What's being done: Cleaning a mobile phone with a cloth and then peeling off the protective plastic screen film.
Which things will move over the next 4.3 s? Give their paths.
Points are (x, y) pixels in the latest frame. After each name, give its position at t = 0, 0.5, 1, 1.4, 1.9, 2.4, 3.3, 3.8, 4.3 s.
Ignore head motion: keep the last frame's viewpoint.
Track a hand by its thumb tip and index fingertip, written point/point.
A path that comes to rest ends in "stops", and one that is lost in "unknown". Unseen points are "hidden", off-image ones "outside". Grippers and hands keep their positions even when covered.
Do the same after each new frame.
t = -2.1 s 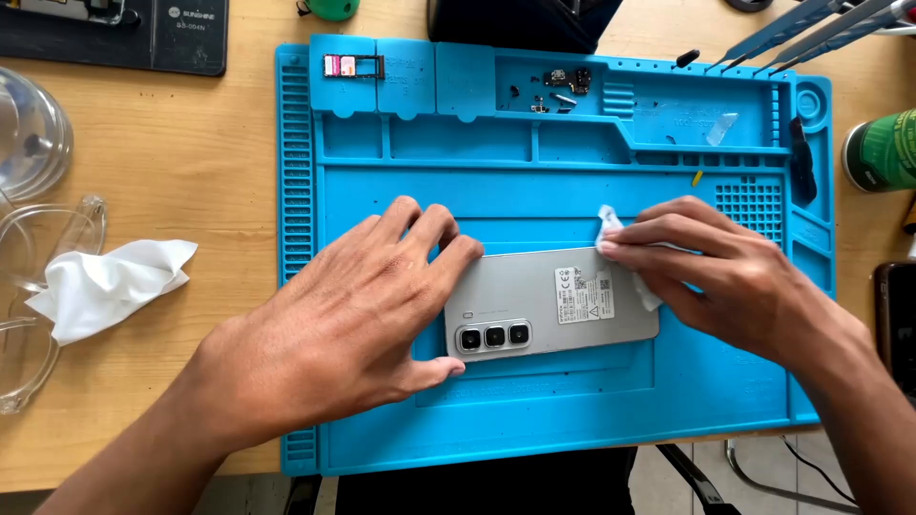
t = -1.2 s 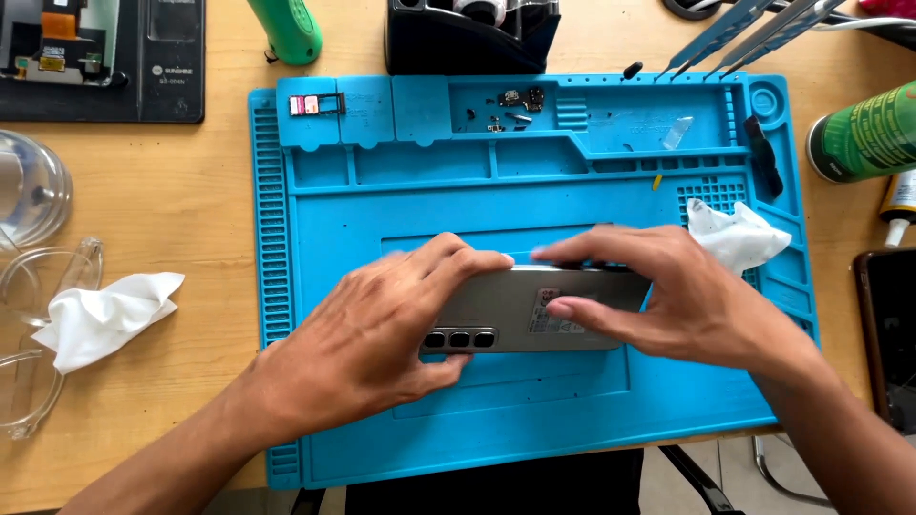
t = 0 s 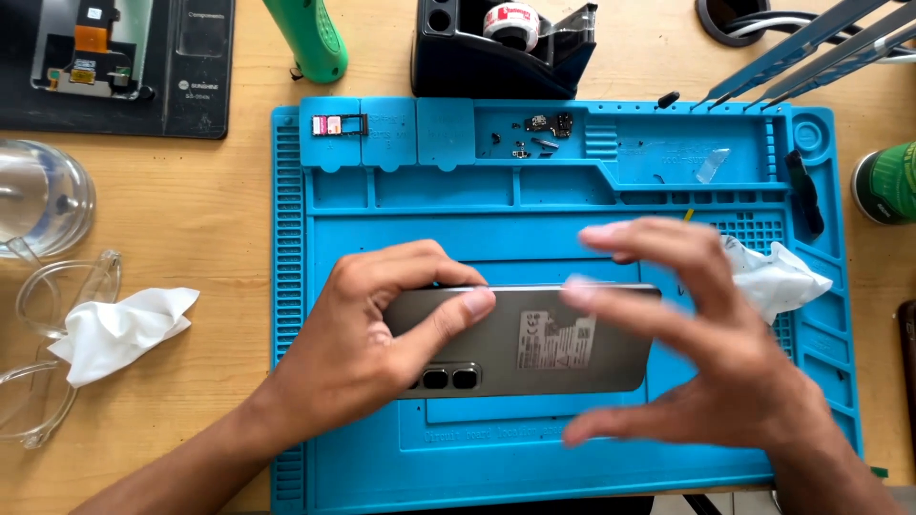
left hand: (486, 295)/(488, 310) (515, 450)/(525, 272) (490, 421)/(529, 294) (513, 288)/(523, 194) (564, 74)/outside (559, 74)/outside (566, 73)/(573, 21) (568, 73)/(569, 21) (560, 66)/outside
right hand: (569, 444)/(581, 295) (559, 381)/(533, 327) (629, 136)/(628, 107) outside/(546, 14) (547, 7)/(544, 23) (607, 4)/(592, 30) (591, 16)/(600, 31) (591, 13)/(590, 30) unknown

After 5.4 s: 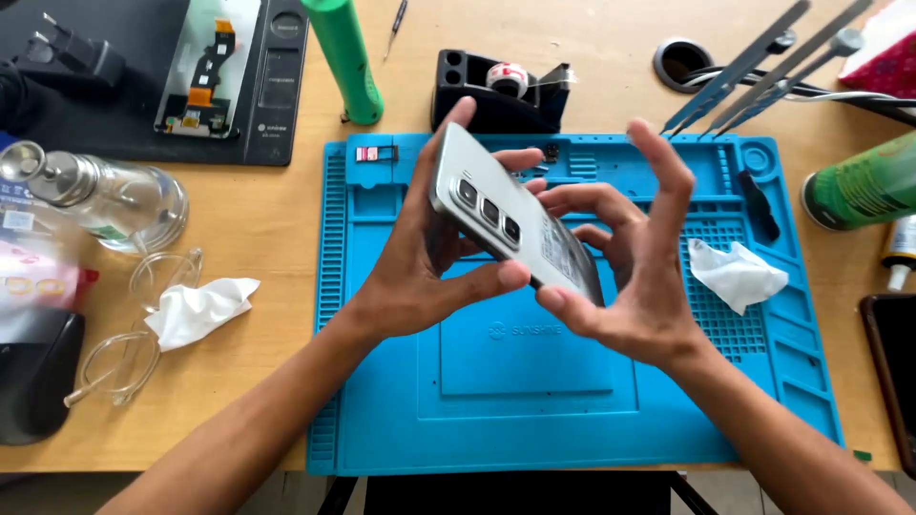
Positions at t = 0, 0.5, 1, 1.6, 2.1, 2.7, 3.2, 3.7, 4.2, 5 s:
silver smartphone: (515, 226) (510, 241) (510, 237) (495, 270) (499, 255) (496, 274) (479, 265) stops
piece of clear tape: hidden hidden hidden (564, 279) (572, 279) (570, 285) (553, 274) (555, 296) (549, 292) (536, 287)
left hand: (521, 271)/(466, 104) (523, 297)/(477, 132) (516, 284)/(463, 123) (505, 225)/(506, 176) (536, 277)/(461, 141) (514, 319)/(523, 197) (537, 280)/(550, 270) (543, 300)/(553, 289) (538, 309)/(543, 272) (531, 300)/(538, 262)
right hand: (540, 290)/(633, 131) (553, 328)/(566, 289) (589, 306)/(754, 230) (580, 288)/(570, 275) (595, 272)/(574, 274) (593, 279)/(574, 286) (576, 281)/(562, 282) (567, 301)/(560, 303) (555, 314)/(605, 277) (542, 296)/(557, 284)

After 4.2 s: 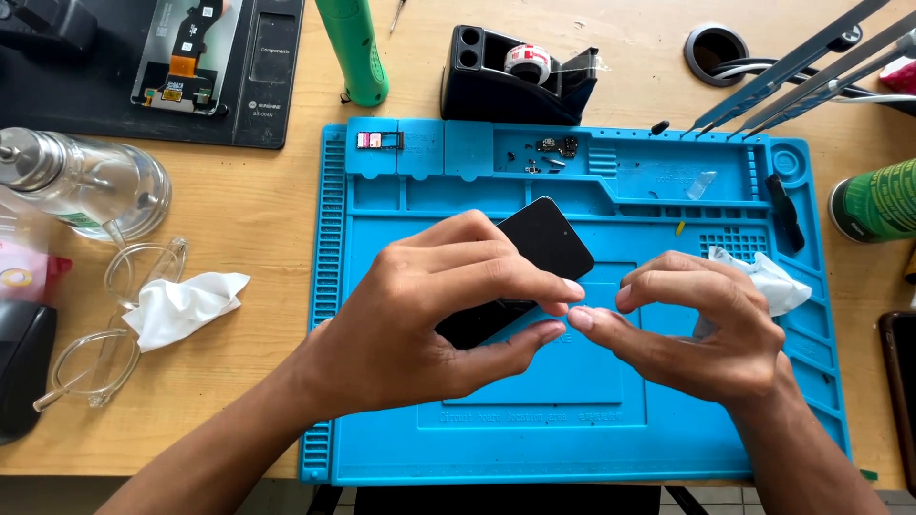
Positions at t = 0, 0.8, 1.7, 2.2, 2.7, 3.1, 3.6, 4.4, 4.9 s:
piece of clear tape: (571, 310) (555, 303) (564, 281) (555, 281) (573, 299) (568, 282) (570, 266) (652, 212) (625, 295)
left hand: (562, 336)/(573, 297) (550, 318)/(563, 280) (562, 294)/(550, 274) (556, 292)/(529, 279) (576, 310)/(537, 300) (566, 292)/(527, 273) (561, 276)/(535, 250) (517, 333)/(526, 188) (542, 323)/(539, 188)
right hand: (571, 327)/(631, 294) (558, 308)/(577, 298) (582, 295)/(579, 286) (563, 294)/(566, 277) (579, 317)/(583, 294) (580, 300)/(575, 270) (600, 291)/(635, 255) (662, 221)/(697, 198) (643, 299)/(687, 257)

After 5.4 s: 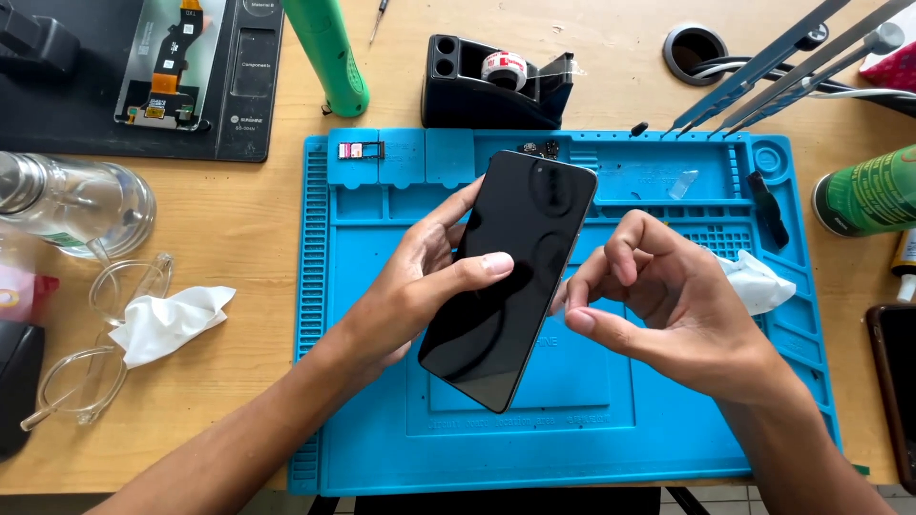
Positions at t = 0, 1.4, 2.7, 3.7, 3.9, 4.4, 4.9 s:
silver smartphone: (508, 279) (521, 280) (495, 264) (491, 264) (494, 269) (499, 280) (507, 298)
piece of clear tape: (567, 312) (556, 328) (545, 310) (547, 305) (549, 312) (548, 326) (550, 350)
left hand: (506, 257)/(516, 175) (547, 323)/(506, 155) (540, 300)/(499, 189) (541, 298)/(483, 195) (543, 306)/(490, 197) (539, 323)/(505, 190) (538, 345)/(525, 209)
right hand: (573, 316)/(627, 289) (567, 331)/(629, 291) (555, 325)/(551, 266) (557, 307)/(558, 297) (561, 315)/(562, 305) (554, 324)/(561, 317) (553, 350)/(546, 316)

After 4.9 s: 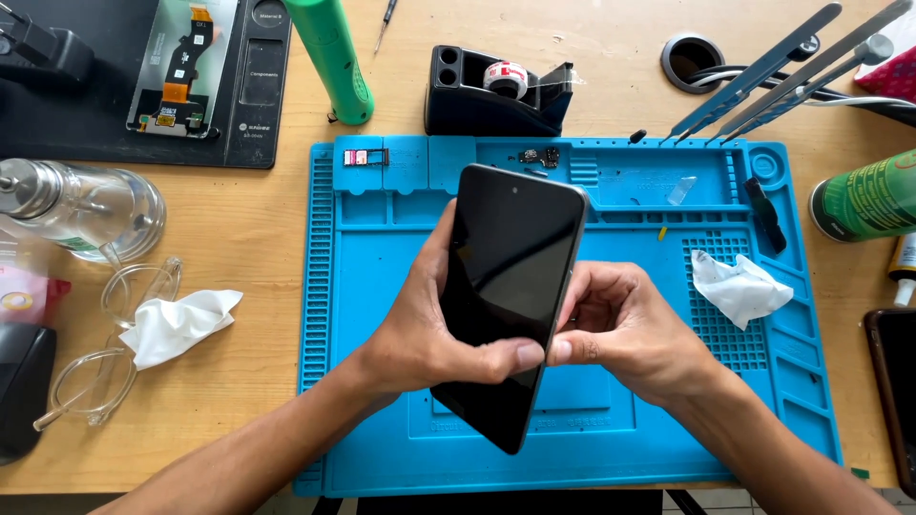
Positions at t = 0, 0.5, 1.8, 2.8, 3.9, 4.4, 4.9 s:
silver smartphone: (508, 300) (534, 351) (529, 351) (476, 297) (489, 294) (508, 286) (509, 274)
left hand: (538, 346)/(526, 214) (560, 403)/(575, 252) (550, 397)/(569, 257) (517, 341)/(496, 214) (512, 334)/(469, 175) (434, 246)/(486, 182) (419, 223)/(461, 185)
right hand: (553, 352)/(546, 318) (511, 376)/(484, 298) (523, 357)/(503, 296) (703, 179)/(616, 246) (535, 68)/(540, 78) (536, 69)/(548, 81) (582, 52)/(573, 77)

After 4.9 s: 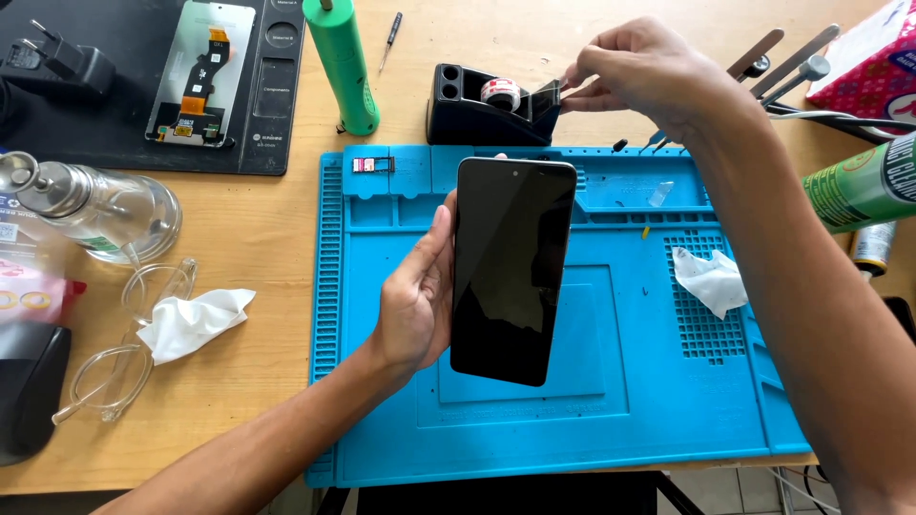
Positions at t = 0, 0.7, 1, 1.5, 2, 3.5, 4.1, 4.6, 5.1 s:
silver smartphone: (511, 269) (499, 266) (497, 266) (492, 268) (511, 273) (523, 314) stops
piece of clear tape: (558, 89) (555, 92) (555, 94) (575, 72) (574, 285) (572, 293) (602, 312) (573, 291) (574, 289)
left hand: (430, 221)/(465, 189) (424, 214)/(454, 189) (425, 214)/(461, 186) (471, 229)/(488, 180) (514, 261)/(510, 200) (561, 287)/(543, 256) (548, 287)/(525, 214) (547, 287)/(516, 227) (554, 290)/(508, 228)
right hand: (571, 71)/(563, 93) (569, 79)/(571, 86) (562, 88)/(569, 91) (574, 64)/(582, 75) (603, 290)/(583, 286) (588, 304)/(585, 299) (618, 321)/(681, 290) (599, 302)/(657, 274) (598, 301)/(660, 280)

